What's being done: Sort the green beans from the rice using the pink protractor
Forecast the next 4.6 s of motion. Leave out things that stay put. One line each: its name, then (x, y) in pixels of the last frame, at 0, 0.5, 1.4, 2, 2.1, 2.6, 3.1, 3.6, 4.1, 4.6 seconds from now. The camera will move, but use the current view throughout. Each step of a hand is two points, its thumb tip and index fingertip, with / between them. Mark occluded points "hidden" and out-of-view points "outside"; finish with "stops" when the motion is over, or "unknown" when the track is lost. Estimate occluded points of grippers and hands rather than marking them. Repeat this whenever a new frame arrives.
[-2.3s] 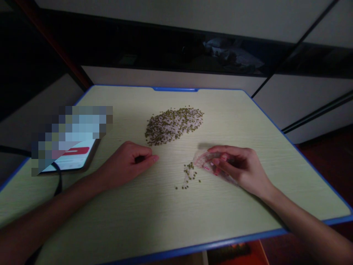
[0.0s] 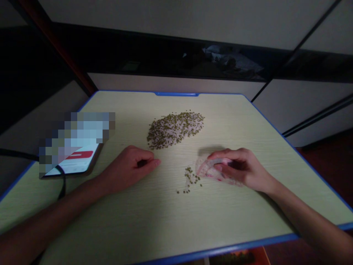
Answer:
translucent pink protractor: (217, 170) (219, 174) (218, 172) (217, 169) (216, 168) (214, 169) (215, 172) (213, 175) (213, 178) (213, 183)
right hand: (215, 168)/(205, 164) (216, 172)/(207, 169) (215, 170)/(205, 165) (215, 164)/(206, 162) (214, 163)/(205, 161) (213, 164)/(204, 162) (214, 169)/(204, 166) (213, 170)/(202, 166) (213, 173)/(203, 169) (211, 178)/(201, 176)

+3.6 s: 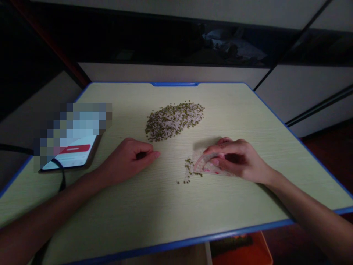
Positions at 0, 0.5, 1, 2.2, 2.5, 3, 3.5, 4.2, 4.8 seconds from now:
translucent pink protractor: (213, 165) (213, 168) (212, 173) (216, 160) (215, 162) (216, 158) (216, 157) (214, 158) (213, 160)
right hand: (213, 161)/(202, 157) (213, 163)/(202, 160) (210, 168)/(200, 167) (213, 156)/(205, 153) (215, 157)/(204, 154) (214, 154)/(205, 150) (215, 153)/(207, 152) (213, 153)/(205, 151) (211, 156)/(203, 153)

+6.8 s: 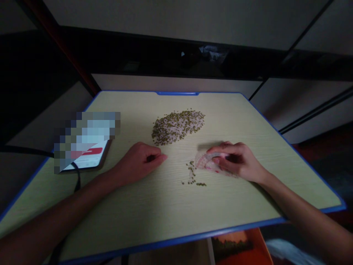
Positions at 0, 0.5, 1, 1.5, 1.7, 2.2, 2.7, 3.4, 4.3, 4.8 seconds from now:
translucent pink protractor: (215, 163) (214, 165) (214, 168) (213, 169) (212, 170) (211, 168) (212, 165) (211, 165) (212, 163) (209, 152)
right hand: (214, 160)/(205, 157) (213, 162)/(204, 158) (213, 168)/(204, 164) (212, 167)/(204, 164) (212, 169)/(203, 167) (212, 165)/(204, 164) (212, 161)/(204, 159) (213, 163)/(204, 159) (213, 160)/(205, 156) (208, 152)/(201, 143)

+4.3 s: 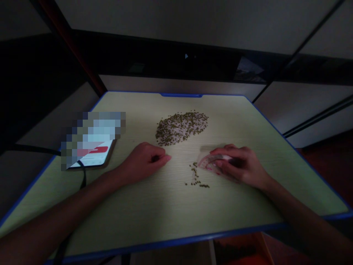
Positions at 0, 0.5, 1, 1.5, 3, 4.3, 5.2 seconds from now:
translucent pink protractor: (216, 164) (213, 153) (193, 153) (192, 155) (199, 169) (225, 170) (224, 173)
small cluster of green beans: (197, 177) (197, 177) (197, 177) (195, 177) (197, 180) (201, 187) (202, 186)
right hand: (217, 162)/(209, 157) (212, 153)/(205, 144) (195, 155)/(186, 151) (194, 156)/(184, 153) (203, 170)/(190, 168) (228, 168)/(220, 162) (226, 170)/(219, 166)

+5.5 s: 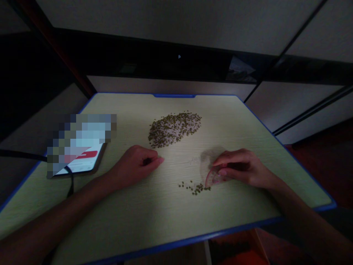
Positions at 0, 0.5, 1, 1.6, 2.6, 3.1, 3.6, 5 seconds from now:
translucent pink protractor: (217, 177) (215, 175) (214, 173) (211, 171) (213, 175) (210, 174) (213, 179) (211, 183)
right hand: (219, 173)/(212, 170) (216, 172)/(209, 168) (215, 171)/(208, 166) (212, 170)/(204, 164) (213, 172)/(205, 167) (211, 172)/(203, 167) (213, 175)/(207, 170) (213, 181)/(204, 174)

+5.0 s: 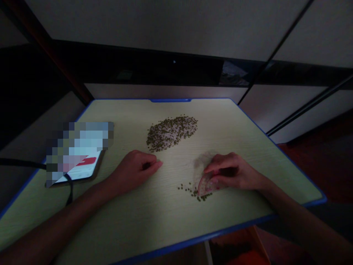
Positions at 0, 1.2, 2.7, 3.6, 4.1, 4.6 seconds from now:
translucent pink protractor: (210, 184) (209, 179) (211, 180) (208, 176) (210, 181) (211, 186)
right hand: (211, 183)/(202, 176) (209, 176)/(202, 172) (212, 176)/(205, 173) (209, 176)/(201, 169) (210, 177)/(203, 173) (211, 182)/(203, 178)

